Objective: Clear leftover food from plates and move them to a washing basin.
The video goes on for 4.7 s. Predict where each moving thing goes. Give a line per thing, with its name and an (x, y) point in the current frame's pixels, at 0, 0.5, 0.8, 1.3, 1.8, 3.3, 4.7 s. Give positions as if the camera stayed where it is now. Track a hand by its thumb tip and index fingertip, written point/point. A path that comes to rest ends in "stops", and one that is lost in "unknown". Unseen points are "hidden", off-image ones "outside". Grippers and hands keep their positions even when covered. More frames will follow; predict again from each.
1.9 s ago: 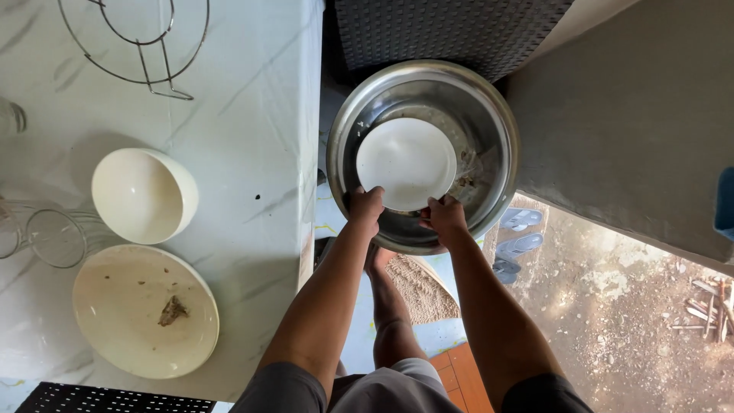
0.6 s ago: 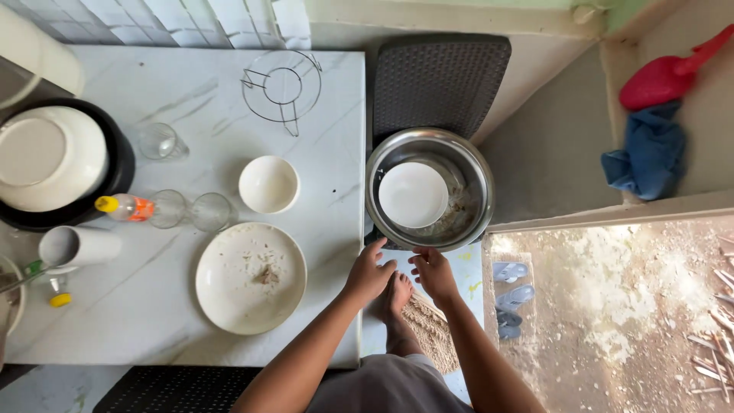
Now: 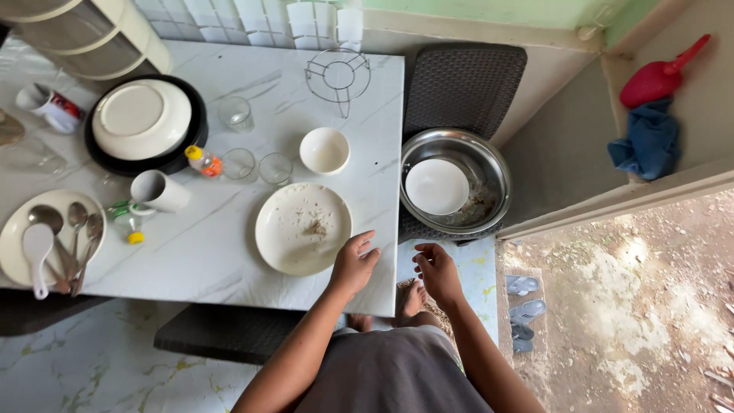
left hand: (378, 251)/(373, 232) (319, 284)/(312, 266) (313, 311)/(304, 292) (269, 353)/(260, 339) outside outside outside
right hand: (419, 257)/(416, 249) (377, 284)/(376, 285) (365, 298)/(365, 298) (322, 319)/(323, 319) (202, 376)/(213, 373) (33, 305)/(43, 310) (8, 283)/(21, 287)

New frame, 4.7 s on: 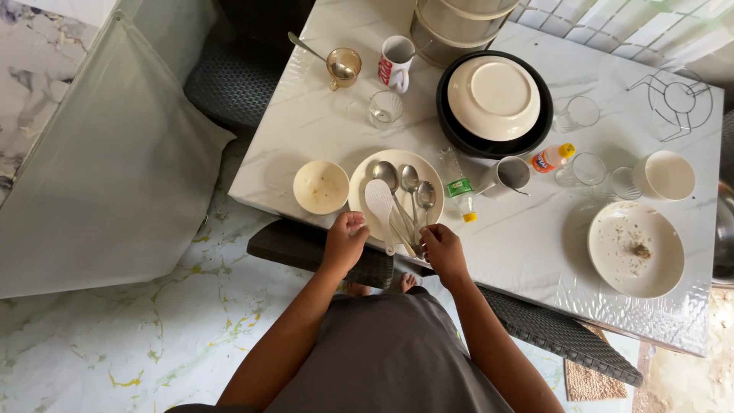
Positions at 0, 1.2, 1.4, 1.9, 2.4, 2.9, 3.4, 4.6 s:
left hand: (367, 228)/(362, 217) (392, 229)/(383, 218) (383, 230)/(374, 219) (367, 226)/(350, 209) (366, 216)/(350, 202) (365, 217)/(355, 204) (364, 217)/(354, 205) (365, 217)/(361, 216)
right hand: (423, 229)/(420, 235) (452, 241)/(452, 247) (443, 234)/(445, 239) (428, 224)/(429, 229) (429, 211)/(432, 217) (429, 208)/(431, 219) (432, 206)/(443, 217) (435, 212)/(435, 217)

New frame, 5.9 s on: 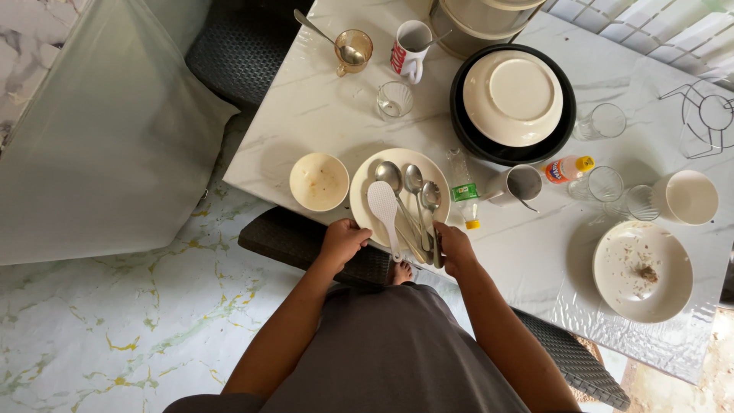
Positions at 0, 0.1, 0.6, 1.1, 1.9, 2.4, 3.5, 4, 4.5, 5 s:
small cream bowl with food stains: (319, 181) (319, 181) (319, 181) (319, 181) (319, 181) (319, 181) (318, 176) (318, 177) (320, 178) (341, 178)
left hand: (370, 231)/(367, 234) (370, 231)/(367, 233) (366, 229)/(362, 231) (367, 224)/(362, 227) (365, 222)/(361, 225) (365, 218)/(357, 216) (324, 200)/(316, 196) (330, 199)/(321, 196) (322, 203)/(327, 203) (334, 204)/(339, 201)
right hand: (436, 221)/(432, 231) (439, 221)/(433, 232) (434, 220)/(433, 229) (432, 218)/(430, 224) (433, 215)/(429, 222) (428, 222)/(424, 226) (383, 214)/(402, 201) (386, 215)/(404, 204) (393, 212)/(409, 205) (403, 211)/(408, 208)

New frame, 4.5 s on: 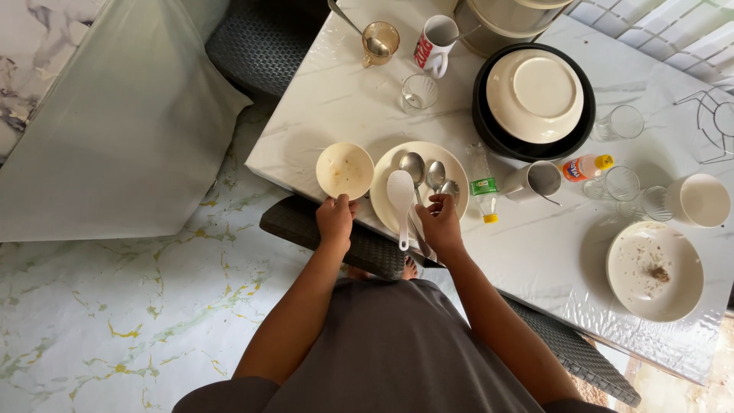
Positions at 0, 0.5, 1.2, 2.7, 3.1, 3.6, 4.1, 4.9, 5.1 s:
small cream bowl with food stains: (344, 171) (367, 171) (461, 230) (515, 243) stops
left hand: (345, 195)/(349, 196) (359, 196)/(363, 194) (439, 242)/(439, 239) (508, 274)/(490, 249) (497, 265)/(483, 246) (441, 228)/(439, 223) (408, 214)/(405, 211) (387, 211)/(377, 207) (387, 211)/(383, 212)
right hand: (418, 206)/(433, 200) (428, 205)/(432, 203) (486, 240)/(471, 235) (525, 264)/(514, 261) (501, 264)/(487, 268) (468, 249)/(457, 256) (451, 228)/(446, 235) stops

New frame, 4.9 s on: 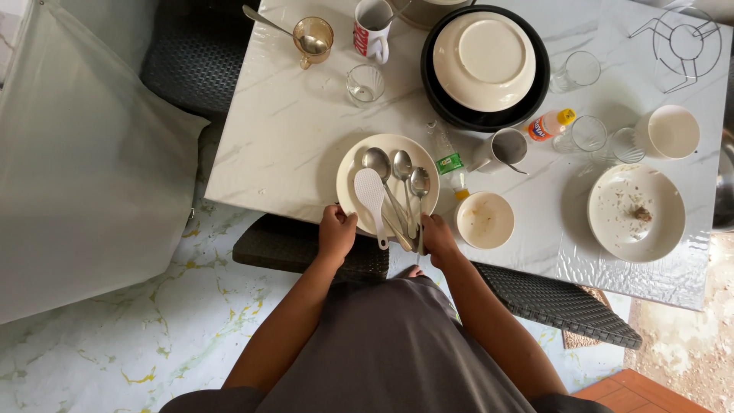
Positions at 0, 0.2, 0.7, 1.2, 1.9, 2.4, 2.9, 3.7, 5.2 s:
left hand: (356, 214)/(345, 211) (355, 214)/(353, 215) (354, 217)/(354, 220) (355, 221)/(356, 221) (357, 223)/(355, 219) (359, 220)/(349, 213) (352, 211)/(328, 202) (353, 213)/(333, 204) (308, 114)/(300, 111)
right hand: (425, 213)/(418, 221) (425, 214)/(418, 222) (419, 215)/(417, 221) (419, 218)/(416, 221) (418, 221)/(415, 225) (417, 216)/(429, 223) (414, 200)/(423, 207) (402, 193)/(408, 200) (347, 114)/(347, 119)

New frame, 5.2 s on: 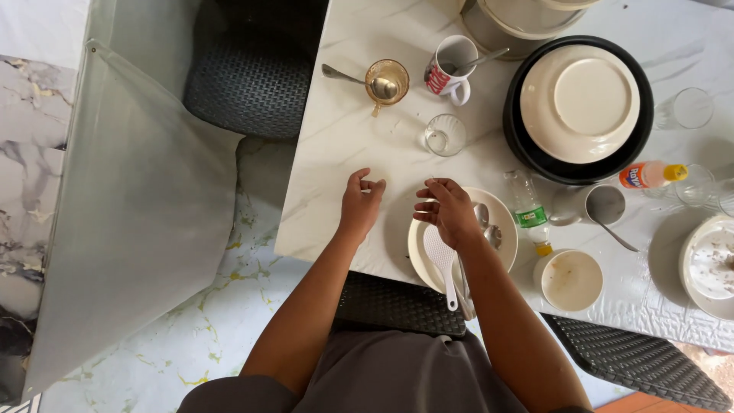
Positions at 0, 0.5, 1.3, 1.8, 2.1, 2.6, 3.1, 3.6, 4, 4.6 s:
amber glass cup: (387, 83) (387, 83) (384, 91) (385, 125) (381, 140) (381, 169) (384, 177) stops
single metal spoon: (358, 80) (358, 80) (357, 98) (357, 123) (354, 144) (356, 182) (360, 187) (363, 204) (370, 211) (381, 219)
left hand: (383, 182)/(370, 172) (382, 147)/(364, 133) (392, 123)/(385, 123) (384, 157)/(377, 154) (384, 178)/(379, 170) (391, 212)/(383, 196) (365, 208)/(338, 185) (361, 213)/(360, 207) (373, 228)/(372, 224) (392, 252)/(390, 238)
right hand: (430, 183)/(426, 184) (425, 162)/(423, 179) (420, 168)/(418, 182) (417, 173)/(414, 186) (416, 180)/(414, 192) (418, 207)/(415, 217) (420, 225)/(415, 233) (416, 231)/(414, 239) (414, 234)/(413, 242) (409, 237)/(400, 245)

